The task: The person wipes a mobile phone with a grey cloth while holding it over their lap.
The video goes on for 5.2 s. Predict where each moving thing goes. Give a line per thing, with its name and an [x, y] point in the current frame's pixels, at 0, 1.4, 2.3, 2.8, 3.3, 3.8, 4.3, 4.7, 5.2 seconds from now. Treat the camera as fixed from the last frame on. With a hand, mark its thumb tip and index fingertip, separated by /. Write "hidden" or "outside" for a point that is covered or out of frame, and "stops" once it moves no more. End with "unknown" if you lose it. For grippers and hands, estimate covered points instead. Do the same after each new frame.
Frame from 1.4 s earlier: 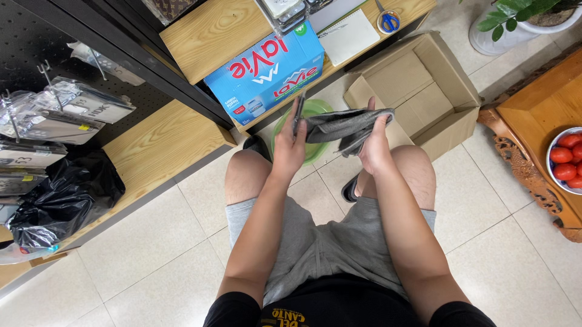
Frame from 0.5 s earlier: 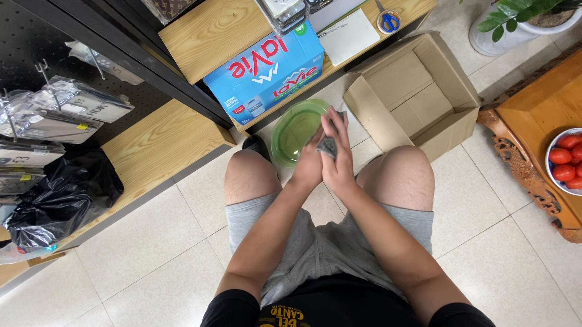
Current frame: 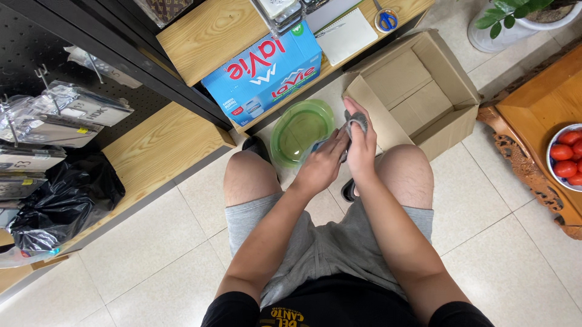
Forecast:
grey cloth: [355, 124] [347, 135] [315, 133] [332, 130] [368, 111] [359, 124] [381, 120] [326, 149] [331, 144]
black patterned phone in clear plastic sleeve: [327, 147] [316, 124] [304, 126] [329, 123] [352, 164] [331, 166] [316, 146] [308, 124] [321, 141]
left hand: [339, 156]/[350, 134] [321, 129]/[316, 101] [290, 116]/[317, 114] [320, 140]/[327, 129] [357, 171]/[360, 136] [337, 152]/[341, 128] [316, 135]/[309, 106] [312, 135]/[305, 103] [338, 152]/[341, 131]
right hand: [354, 121]/[345, 101] [375, 119]/[361, 108] [299, 168]/[293, 135] [325, 146]/[316, 117] [390, 115]/[379, 86] [395, 124]/[366, 97] [423, 128]/[408, 105] [317, 150]/[313, 119] [334, 140]/[325, 112]

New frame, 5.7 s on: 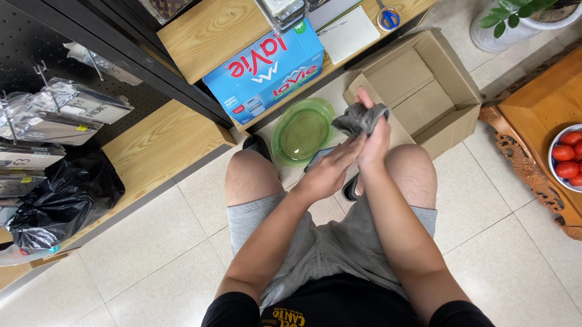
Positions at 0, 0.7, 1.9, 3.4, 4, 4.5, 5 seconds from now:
grey cloth: [362, 119] [336, 144] [374, 124] [372, 127] [337, 143] [356, 128] [357, 136]
black patterned phone in clear plastic sleeve: [326, 156] [320, 126] [348, 156] [339, 140] [310, 150] [328, 134] [335, 125]
left hand: [347, 163]/[366, 140] [323, 132]/[322, 106] [351, 171]/[360, 134] [345, 150]/[349, 122] [341, 154]/[345, 133] [341, 143]/[337, 111] [306, 136]/[342, 120]
right hand: [369, 110]/[363, 92] [354, 131]/[347, 109] [393, 112]/[368, 99] [394, 109]/[379, 91] [346, 136]/[343, 105] [382, 110]/[362, 102] [363, 119]/[350, 101]

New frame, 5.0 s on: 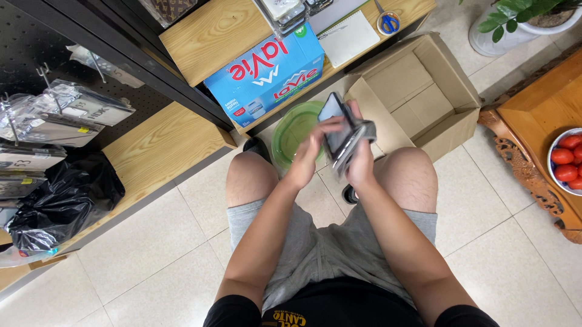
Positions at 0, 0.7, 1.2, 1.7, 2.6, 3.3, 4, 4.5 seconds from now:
grey cloth: [358, 138] [309, 163] [312, 164] [346, 133] [306, 169] [365, 123] [310, 171] [338, 145]
black patterned phone in clear plastic sleeve: [336, 127] [296, 126] [304, 126] [335, 168] [299, 124] [341, 173] [296, 123] [329, 165]
left hand: [307, 139]/[343, 122] [287, 114]/[284, 98] [289, 121]/[289, 101] [340, 139]/[342, 120] [297, 122]/[290, 98] [351, 148]/[358, 126] [284, 115]/[281, 101] [334, 140]/[341, 124]
right hand: [363, 122]/[351, 104] [308, 175]/[288, 154] [309, 171]/[295, 139] [351, 126]/[341, 97] [303, 174]/[290, 143] [375, 121]/[368, 96] [318, 168]/[301, 141] [338, 140]/[332, 109]

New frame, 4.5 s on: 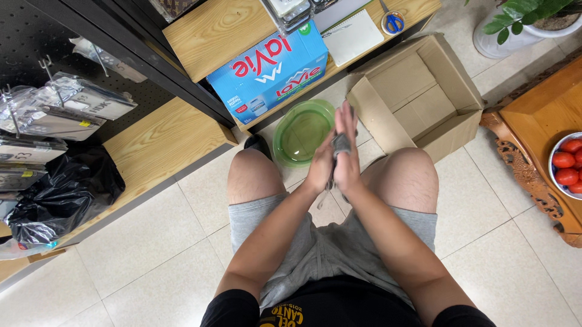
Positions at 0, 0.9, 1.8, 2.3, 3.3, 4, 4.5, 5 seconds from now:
grey cloth: [341, 144] [307, 171] [333, 139] [365, 121] [359, 132] [369, 126] [323, 150] [329, 150]
black patterned phone in clear plastic sleeve: [331, 163] [302, 124] [328, 168] [340, 173] [347, 146] [345, 142] [324, 126] [333, 123]
left hand: [336, 139]/[344, 123] [310, 130]/[305, 107] [332, 138]/[342, 124] [356, 159]/[363, 129] [341, 161]/[349, 134] [328, 154]/[354, 123] [309, 123]/[321, 109] [309, 131]/[334, 115]
right hand: [341, 139]/[335, 108] [300, 179]/[287, 151] [331, 140]/[333, 104] [380, 118]/[377, 94] [365, 128]/[355, 100] [375, 120]/[361, 102] [322, 170]/[308, 135] [328, 160]/[326, 126]

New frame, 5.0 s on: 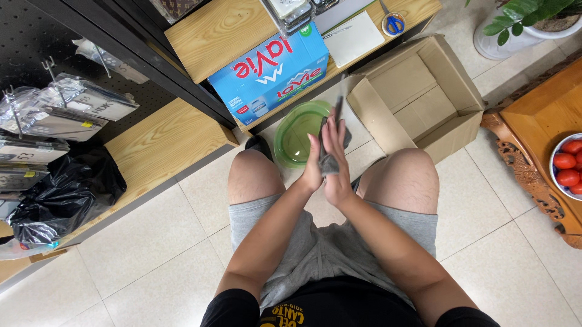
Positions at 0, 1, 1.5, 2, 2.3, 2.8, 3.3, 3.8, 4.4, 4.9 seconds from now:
grey cloth: [331, 150] [370, 128] [337, 139] [331, 146] [338, 146] [325, 150] [335, 145] [372, 128] [344, 148] [335, 147]
black patterned phone in clear plastic sleeve: [335, 124] [337, 126] [328, 137] [318, 138] [322, 146] [323, 134] [329, 143] [360, 148] [315, 124] [324, 144]
left hand: [311, 131]/[335, 115] [339, 156]/[326, 106] [329, 147]/[324, 119] [331, 147]/[331, 117] [332, 146]/[331, 121] [332, 155]/[334, 121] [338, 163]/[346, 141] [340, 171]/[366, 142] [324, 135]/[314, 104] [346, 150]/[342, 132]
right hand: [329, 160]/[328, 126] [396, 124]/[381, 97] [343, 154]/[330, 114] [340, 167]/[320, 121] [353, 151]/[324, 120] [318, 159]/[307, 130] [333, 144]/[319, 121] [393, 115]/[364, 101] [351, 148]/[339, 110] [341, 135]/[334, 110]

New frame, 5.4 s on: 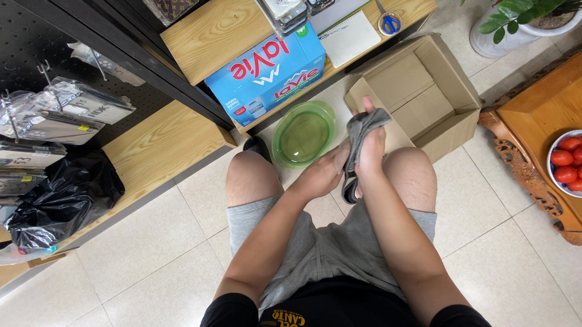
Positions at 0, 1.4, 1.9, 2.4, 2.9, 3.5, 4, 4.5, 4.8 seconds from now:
grey cloth: [364, 129] [352, 132] [374, 122] [332, 144] [372, 124] [332, 149] [324, 157] [361, 129] [382, 116]
black patterned phone in clear plastic sleeve: [346, 154] [322, 149] [319, 132] [310, 144] [333, 132] [315, 117] [322, 117] [340, 163] [346, 159]
left hand: [338, 169]/[354, 141] [342, 163]/[348, 139] [323, 143]/[328, 110] [334, 150]/[334, 137] [334, 157]/[359, 133] [302, 118]/[316, 114] [308, 128]/[310, 109] [349, 150]/[354, 129] [352, 151]/[359, 128]
right hand: [378, 112]/[365, 100] [362, 123]/[350, 103] [371, 115]/[364, 94] [340, 135]/[339, 109] [364, 122]/[357, 103] [310, 147]/[313, 122] [323, 156]/[314, 126] [376, 124]/[369, 92] [383, 114]/[377, 82]

